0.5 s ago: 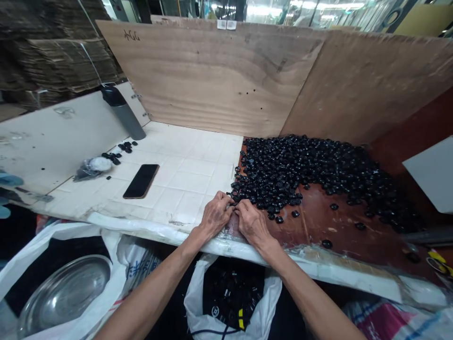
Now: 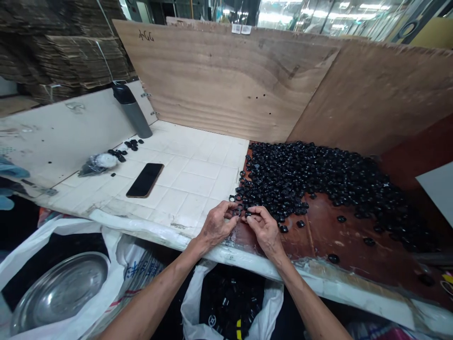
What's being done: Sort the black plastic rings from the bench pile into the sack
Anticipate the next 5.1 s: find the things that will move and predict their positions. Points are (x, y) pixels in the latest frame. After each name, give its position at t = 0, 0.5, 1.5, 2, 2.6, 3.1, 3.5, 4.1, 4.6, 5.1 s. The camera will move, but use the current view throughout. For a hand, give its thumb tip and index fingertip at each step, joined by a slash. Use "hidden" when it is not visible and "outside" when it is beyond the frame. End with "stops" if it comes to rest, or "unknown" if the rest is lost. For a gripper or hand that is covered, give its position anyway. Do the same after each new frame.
black plastic ring: (238, 213) (243, 212) (241, 217) (239, 216) (241, 217) (242, 218) (241, 218) (237, 236) (239, 245) hidden
left hand: (236, 217)/(239, 207) (238, 215)/(238, 209) (240, 221)/(243, 214) (241, 221)/(241, 214) (243, 222)/(244, 216) (242, 222)/(244, 215) (242, 223)/(245, 217) (236, 241)/(240, 234) (236, 251)/(239, 244) (237, 286)/(245, 281)
right hand: (250, 216)/(250, 211) (248, 217)/(250, 211) (246, 219)/(243, 218) (246, 219)/(242, 215) (247, 219)/(245, 210) (248, 221)/(245, 224) (247, 223)/(244, 220) (244, 239)/(241, 242) (244, 250)/(242, 248) (290, 260)/(289, 251)

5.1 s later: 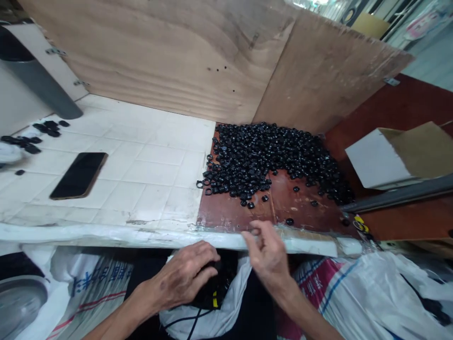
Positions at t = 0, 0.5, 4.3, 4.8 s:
left hand: (212, 263)/(220, 258) (212, 196)/(215, 194) (216, 204)/(216, 201) (215, 211)/(215, 206)
right hand: (258, 230)/(258, 223) (250, 221)/(252, 224) unknown

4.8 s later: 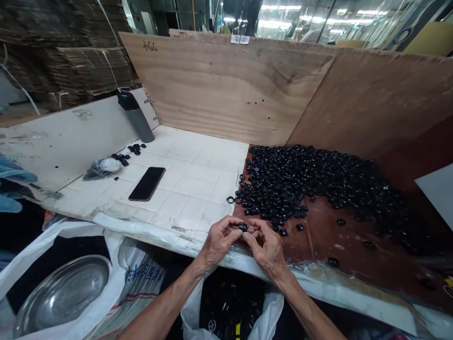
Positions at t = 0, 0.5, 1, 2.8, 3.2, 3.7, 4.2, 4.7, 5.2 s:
black plastic ring: (230, 199) (230, 199) (230, 199) (242, 219) (241, 217) (239, 215) (237, 212) (239, 217) (237, 241)
left hand: (243, 232)/(243, 226) (244, 238)/(245, 233) (231, 206)/(231, 197) (244, 224)/(243, 216) (246, 219)/(244, 211) unknown
right hand: (248, 231)/(246, 233) (246, 236)/(246, 238) (247, 219)/(244, 210) (245, 224)/(243, 219) unknown

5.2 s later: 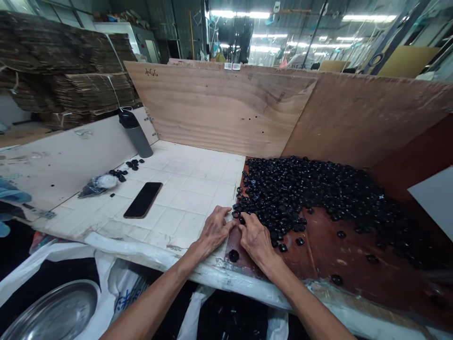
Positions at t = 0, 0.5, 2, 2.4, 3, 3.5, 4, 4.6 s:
black plastic ring: (234, 256) (234, 256) (234, 256) (234, 256) (234, 256) (234, 256) (238, 265) hidden
black plastic ring: hidden (229, 227) (235, 227) (235, 225) (233, 226) (233, 233) (233, 253) hidden
left hand: (233, 222)/(234, 213) (230, 230)/(234, 224) (236, 231)/(237, 224) (235, 229)/(236, 222) (231, 228)/(232, 224) (233, 237)/(235, 230) (234, 260)/(243, 255) (228, 218)/(232, 209)
right hand: (246, 225)/(242, 221) (244, 228)/(239, 223) (242, 226)/(238, 233) (241, 228)/(239, 231) (237, 228)/(234, 229) (239, 234)/(236, 236) (239, 255)/(236, 254) (245, 237)/(238, 229)

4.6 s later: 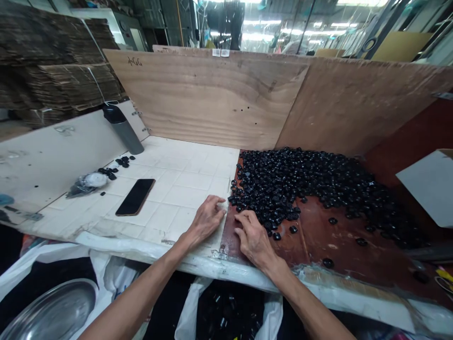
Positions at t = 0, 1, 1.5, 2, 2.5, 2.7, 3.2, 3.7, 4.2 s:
left hand: (223, 211)/(228, 203) (241, 199)/(244, 199) (236, 180)/(239, 176) (233, 199)/(238, 197) (220, 220)/(226, 218) (220, 232)/(226, 229) (223, 235)/(226, 226) (215, 231)/(212, 223) (193, 251)/(192, 237)
right hand: (241, 228)/(233, 221) (242, 220)/(238, 219) (245, 217)/(242, 222) (250, 217)/(243, 217) (254, 229)/(247, 228) (250, 246)/(241, 241) (238, 239)/(230, 233) (226, 238)/(219, 234) (214, 247)/(203, 247)

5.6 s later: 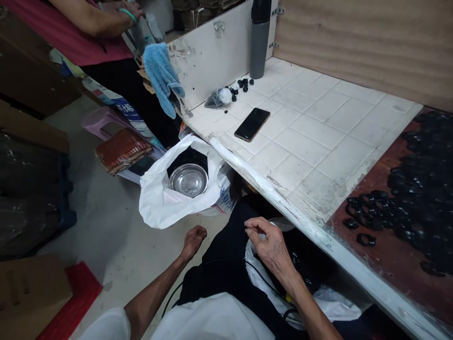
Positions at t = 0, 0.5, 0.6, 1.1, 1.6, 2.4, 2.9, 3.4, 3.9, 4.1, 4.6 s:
black plastic ring: (366, 240) (366, 240) (366, 240) (366, 240) (366, 240) (351, 232) (344, 228) (374, 243) (376, 243) (377, 244) (372, 243)
right hand: (251, 230)/(246, 228) (250, 243)/(247, 243) unknown

